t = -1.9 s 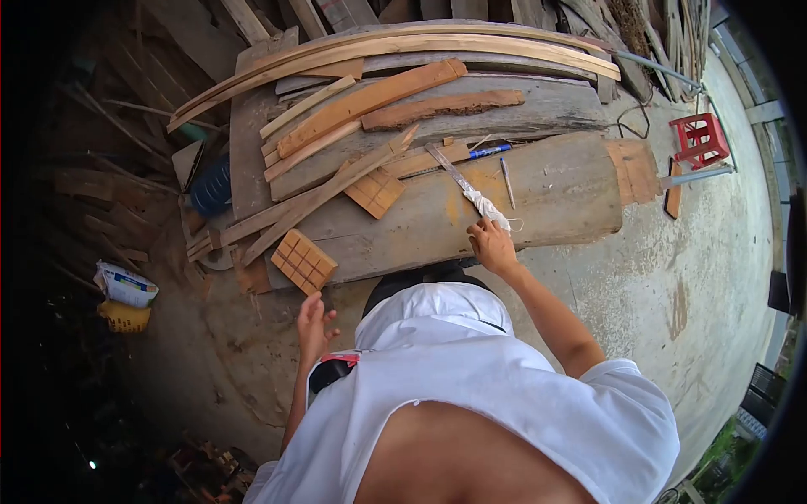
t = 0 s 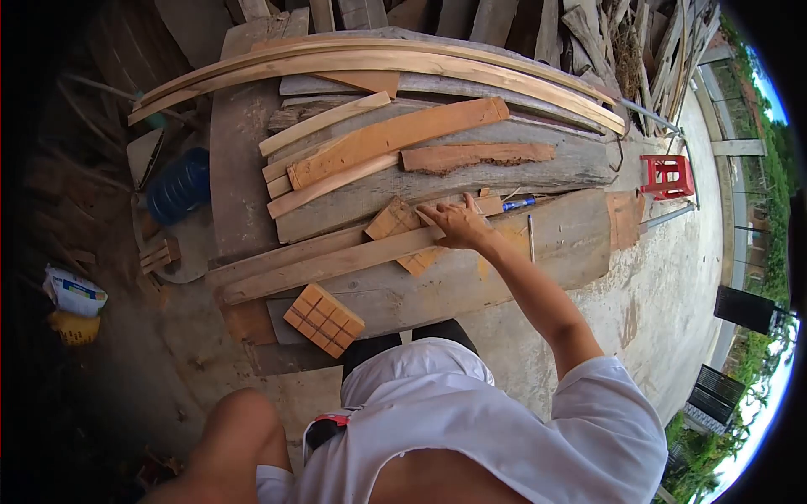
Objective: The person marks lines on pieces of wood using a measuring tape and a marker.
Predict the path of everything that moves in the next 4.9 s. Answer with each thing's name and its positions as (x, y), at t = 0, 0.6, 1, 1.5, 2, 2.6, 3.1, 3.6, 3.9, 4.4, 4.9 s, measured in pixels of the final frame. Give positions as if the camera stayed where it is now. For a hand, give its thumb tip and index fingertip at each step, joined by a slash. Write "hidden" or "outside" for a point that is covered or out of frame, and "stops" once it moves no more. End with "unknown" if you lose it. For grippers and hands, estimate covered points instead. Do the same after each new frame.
wooden block with dark grid lines: (324, 320) (324, 320) (325, 318) (326, 312) (378, 296) stops
pale wood strip with pointed end: (347, 260) (345, 220) (343, 189) (343, 189) (343, 189) (343, 189) (343, 189) (329, 194) (317, 193) (336, 195) (336, 195)
white pen with blue cap: (531, 237) (531, 237) (531, 237) (531, 237) (528, 229) (517, 249) (492, 268) (427, 180) (419, 177) (473, 257) (429, 276)
blade with white cloth-wrapped handle: (504, 254) (504, 254) (504, 254) (504, 254) (504, 254) (513, 243) (499, 269) stops
right hand: (437, 245)/(422, 213) (447, 220)/(449, 201) (472, 206)/(470, 191) (529, 244)/(536, 238) (524, 235)/(528, 231) (515, 262)/(520, 242) (492, 274)/(498, 262) (434, 193)/(431, 169) (435, 184)/(430, 175) (474, 264)/(474, 256) (427, 282)/(433, 276)

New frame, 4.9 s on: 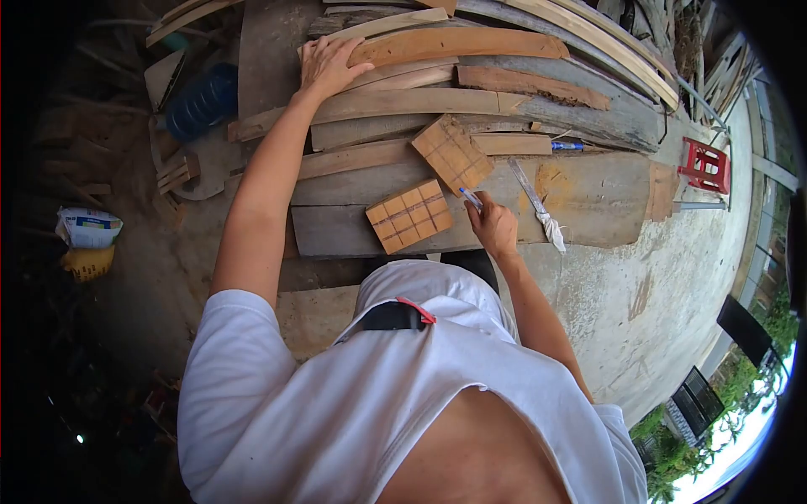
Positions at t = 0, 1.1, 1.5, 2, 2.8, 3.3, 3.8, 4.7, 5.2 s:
wooden block with faint lines: (451, 154) (451, 154) (451, 154) (452, 151) (503, 205) (499, 200) (491, 188) stops
pale wood strip with pointed end: (385, 102) (360, 48) (356, 57) stops
long reddish-brown wood strip: (391, 151) (391, 151) (391, 151) (388, 156) (399, 75) stops
white pen with blue cap: (473, 200) (519, 227) (517, 213) (462, 149) (513, 207) (511, 202) (515, 194) (539, 183) (544, 179)
white measuring tape strip: hidden hidden hidden hidden (443, 148) (452, 147) (407, 205) (457, 201) (463, 196)
left hand: (365, 63)/(359, 31) (338, 85)/(338, 53) (349, 172)/(350, 146) (340, 183)/(342, 151) (429, 153)/(437, 142) (438, 156)/(436, 148) (404, 216)/(401, 197) (369, 229)/(369, 225) (374, 228)/(372, 226)
right hand: (470, 206)/(476, 201) (516, 232)/(519, 234) (499, 218)/(518, 210) (445, 184)/(481, 134) (493, 232)/(529, 193) (489, 224)/(525, 189) (511, 192)/(497, 194) (523, 176)/(529, 183) (528, 169)/(528, 173)

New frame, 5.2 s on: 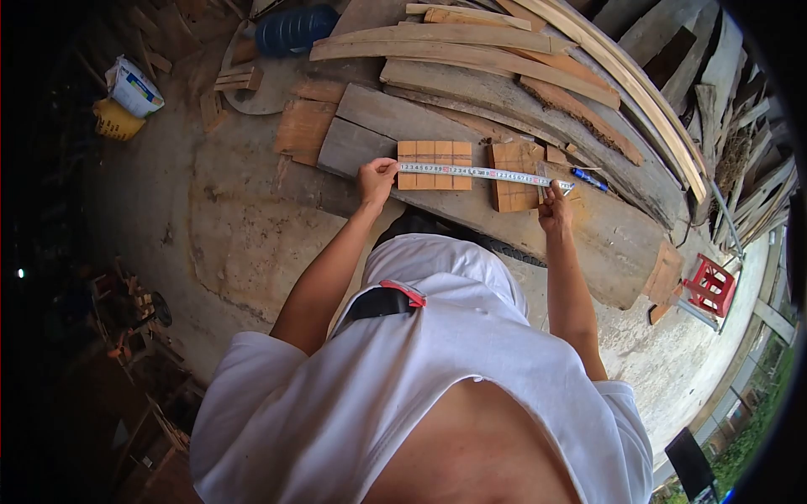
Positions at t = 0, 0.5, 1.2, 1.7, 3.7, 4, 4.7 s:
white pen with blue cap: (565, 192) (564, 179) (591, 201) hidden hidden (494, 164) (505, 188)
right hand: (553, 178)/(552, 183) (549, 167)/(548, 171) (590, 186)/(575, 194) (552, 136)/(543, 170) unknown

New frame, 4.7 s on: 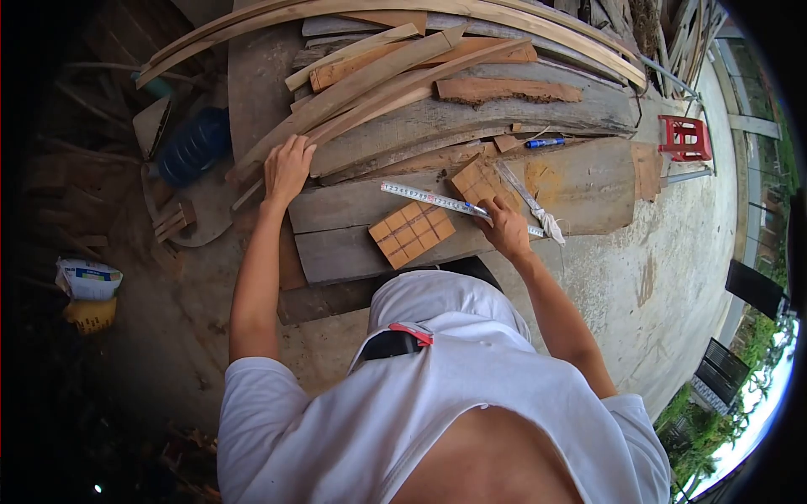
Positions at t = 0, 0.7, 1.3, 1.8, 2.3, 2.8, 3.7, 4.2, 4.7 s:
pale wood strip with pointed end: (343, 91) (343, 91) (358, 113) (362, 120) (393, 162) (404, 152) (404, 120) (395, 115) (395, 115)
long reddish-brown wood strip: (376, 105) (414, 162) stops
left hand: (315, 146)/(303, 139) (344, 163)/(329, 146) (316, 156)/(317, 134) (317, 166)/(304, 142) (351, 192)/(341, 173) (356, 201)/(351, 194) (335, 175)/(326, 145) (346, 189)/(342, 169) (341, 205)/(328, 182)
right hand: (479, 219)/(482, 209) (484, 228)/(486, 221) (484, 235)/(487, 229) (481, 233)/(484, 229) (480, 230)/(483, 226) stops

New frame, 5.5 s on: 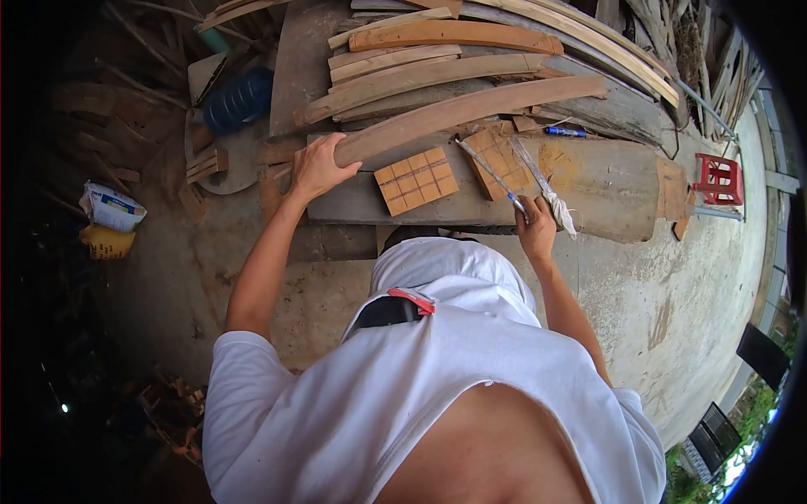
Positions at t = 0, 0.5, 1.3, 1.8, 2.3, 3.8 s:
long reddish-brown wood strip: (439, 115) (481, 173) (467, 177) (470, 173) stops
white pen with blue cap: (520, 207) (536, 217) (452, 194) (437, 207) (434, 205) (433, 197)
white measuring tape strip: (502, 185) (528, 204) (443, 180) (425, 192) stops
left hand: (358, 165)/(344, 138) (408, 208)/(400, 176) (342, 210)/(338, 202) stops
right hand: (519, 209)/(519, 200) (539, 223)/(538, 206) (463, 190)/(446, 180) (446, 201)/(423, 194) (443, 198)/(420, 191) (435, 202)/(423, 187)

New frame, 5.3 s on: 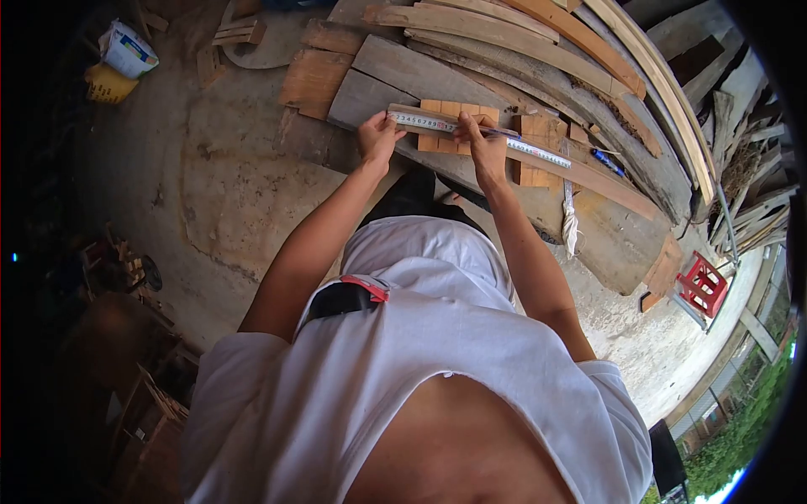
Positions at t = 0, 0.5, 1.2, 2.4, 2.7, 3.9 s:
white pen with blue cap: (496, 130) (493, 132) (494, 126) (480, 126) (478, 128) (471, 184)
white measuring tape strip: (483, 135) (482, 137) (481, 136) (480, 136) (481, 136) (475, 162)
left hand: (392, 114)/(393, 110) (394, 117)/(389, 108) (438, 157)/(441, 121) (434, 158)/(440, 122) (434, 159)/(441, 122) (428, 159)/(437, 131)
right hand: (469, 110)/(458, 121) (460, 115)/(455, 127) (465, 107)/(458, 119) (453, 111)/(452, 117) (454, 111)/(452, 115) (466, 164)/(471, 150)

